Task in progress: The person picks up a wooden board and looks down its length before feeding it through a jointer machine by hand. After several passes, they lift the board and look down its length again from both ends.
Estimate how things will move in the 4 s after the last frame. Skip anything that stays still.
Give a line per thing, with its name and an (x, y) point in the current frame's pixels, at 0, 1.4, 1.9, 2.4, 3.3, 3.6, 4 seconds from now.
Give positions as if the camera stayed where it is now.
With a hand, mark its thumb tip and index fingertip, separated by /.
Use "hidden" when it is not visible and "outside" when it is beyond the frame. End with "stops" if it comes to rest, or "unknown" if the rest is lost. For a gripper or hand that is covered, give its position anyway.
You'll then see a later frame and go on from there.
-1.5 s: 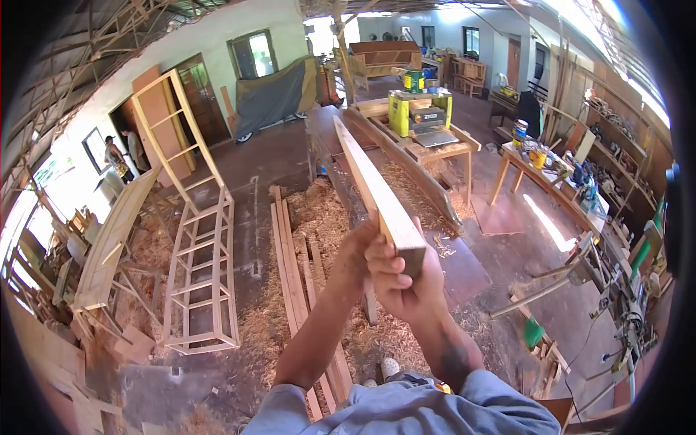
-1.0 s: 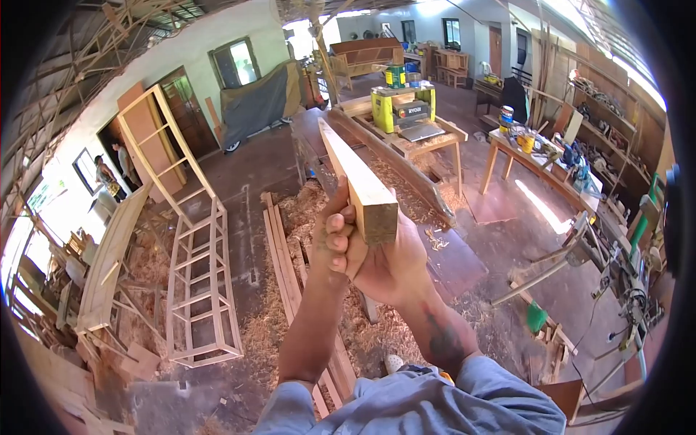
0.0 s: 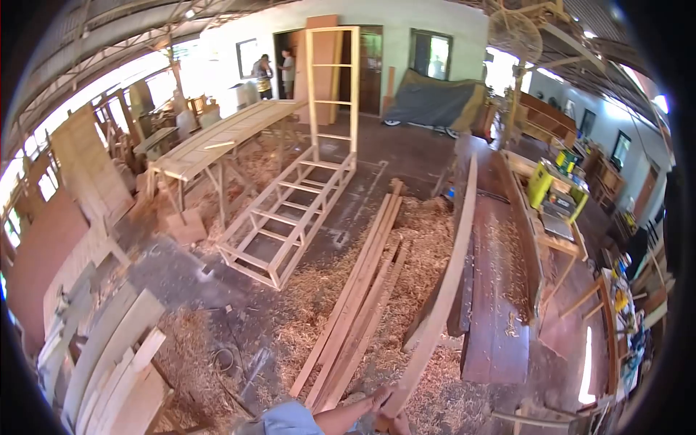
long pale wooden board: (458, 264) hidden hidden (489, 378) (490, 346) (490, 330) (490, 323)

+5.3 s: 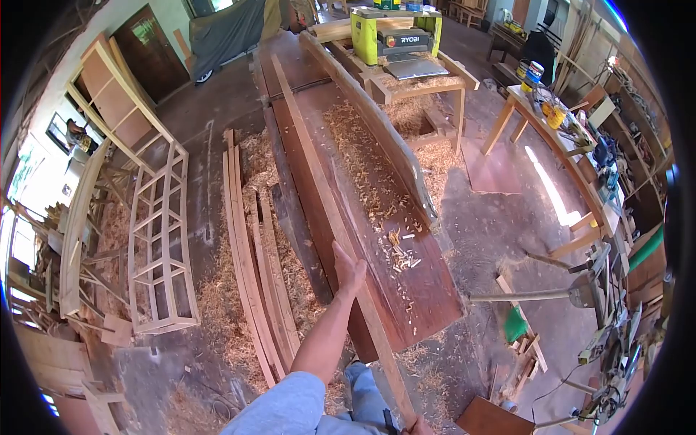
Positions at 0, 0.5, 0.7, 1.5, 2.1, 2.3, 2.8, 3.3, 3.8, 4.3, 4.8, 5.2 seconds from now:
long pale wooden board: (332, 212) (319, 181) (317, 177) (308, 150) (307, 146) (304, 140) (309, 146) (296, 129) (285, 124) (284, 113) (295, 98) (285, 101)
left hand: (361, 262)/(332, 242) (349, 231)/(323, 215) (345, 222)/(319, 205) (332, 184)/(309, 173) (324, 164)/(304, 153) (323, 157)/(302, 149) (319, 207)/(311, 193) (320, 206)/(315, 192) (319, 210)/(314, 192) (321, 214)/(313, 193) (324, 207)/(314, 191) (318, 204)/(312, 192)
right hand: (406, 431)/(412, 424) (396, 407)/(403, 400) (393, 399)/(401, 392) (385, 378)/(391, 362) (385, 354)/(382, 337) (379, 342)/(376, 323) (378, 313)/(364, 296) (364, 280)/(350, 263) (347, 254)/(339, 235) (331, 223)/(326, 206) (324, 207)/(319, 191) (317, 197)/(314, 180)

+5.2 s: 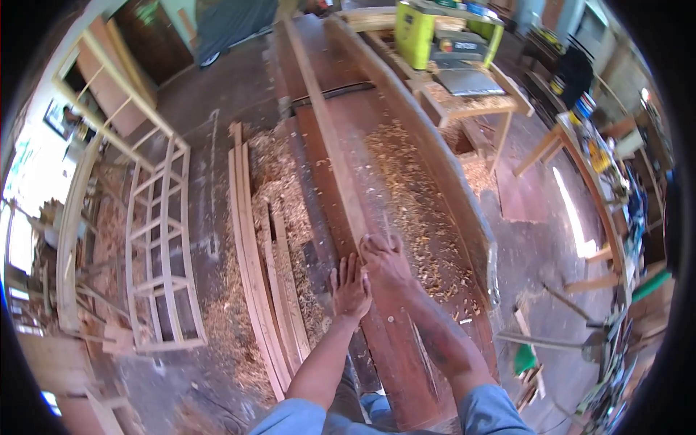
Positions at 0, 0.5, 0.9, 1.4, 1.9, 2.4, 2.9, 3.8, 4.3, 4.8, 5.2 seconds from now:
long pale wooden board: (325, 125) (314, 121) (311, 110) (302, 103) (299, 96) (296, 83) (295, 75) (295, 67) (296, 65) (295, 62) (283, 59)
left hand: (365, 276)/(358, 257) (365, 276)/(357, 258) (366, 277)/(357, 259) (366, 278)/(358, 261) (328, 227)/(317, 212) (329, 228)/(317, 213) (327, 226)/(316, 208) (330, 231)/(322, 212) (331, 235)/(327, 217) (335, 244)/(337, 232) (294, 242)/(298, 232)
right hand: (366, 271)/(364, 248) (357, 243)/(354, 221) (352, 220)/(348, 201) (344, 191)/(341, 176) (341, 159)/(336, 149) (335, 141)/(330, 129) (333, 125)/(327, 114) (326, 105)/(326, 93) (326, 99)/(325, 88) (322, 91)/(320, 82) (295, 85)/(306, 82)

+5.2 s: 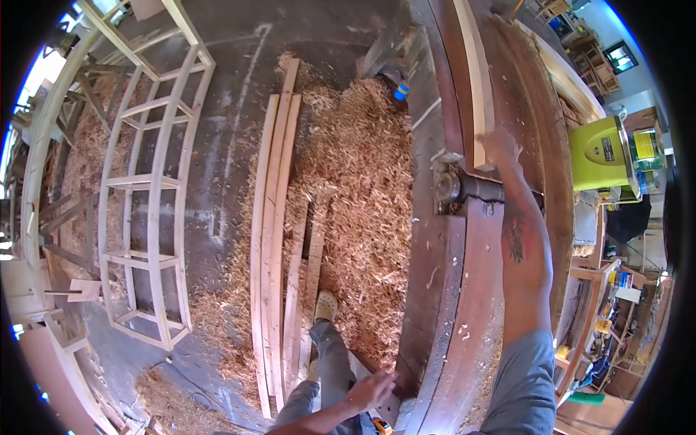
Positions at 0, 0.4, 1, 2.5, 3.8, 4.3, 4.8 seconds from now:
long pale wooden board: (478, 71) (443, 48) outside hidden hidden hidden hidden
left hand: (391, 387)/(395, 372) (316, 332)/(314, 322) outside unknown
right hand: (476, 136)/(488, 138) (385, 192)/(400, 195) outside unknown

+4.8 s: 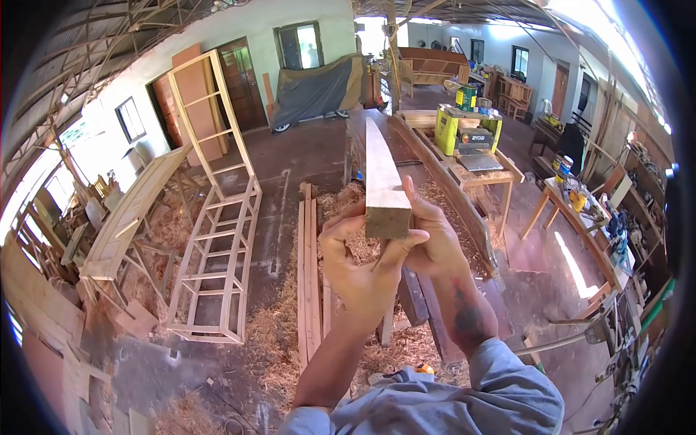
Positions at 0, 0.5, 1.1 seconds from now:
left hand: (421, 238)/(363, 218) (427, 231)/(376, 213) (410, 223)/(381, 189)

